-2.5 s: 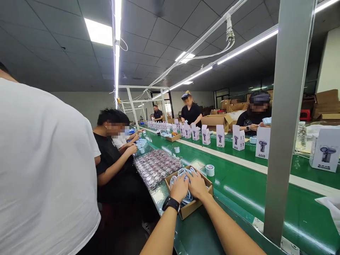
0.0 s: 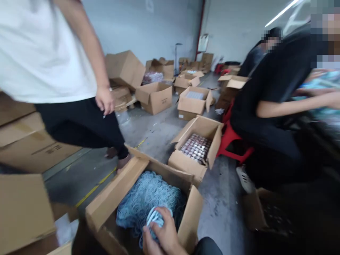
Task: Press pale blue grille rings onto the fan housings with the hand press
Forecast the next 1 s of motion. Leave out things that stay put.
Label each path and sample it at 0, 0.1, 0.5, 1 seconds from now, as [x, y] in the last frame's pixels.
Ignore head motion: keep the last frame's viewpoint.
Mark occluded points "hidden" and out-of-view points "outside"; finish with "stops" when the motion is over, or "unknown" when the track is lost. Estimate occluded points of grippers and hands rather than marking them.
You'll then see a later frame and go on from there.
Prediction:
bunch of pale blue grille rings: [156, 222] [164, 209] hidden hidden

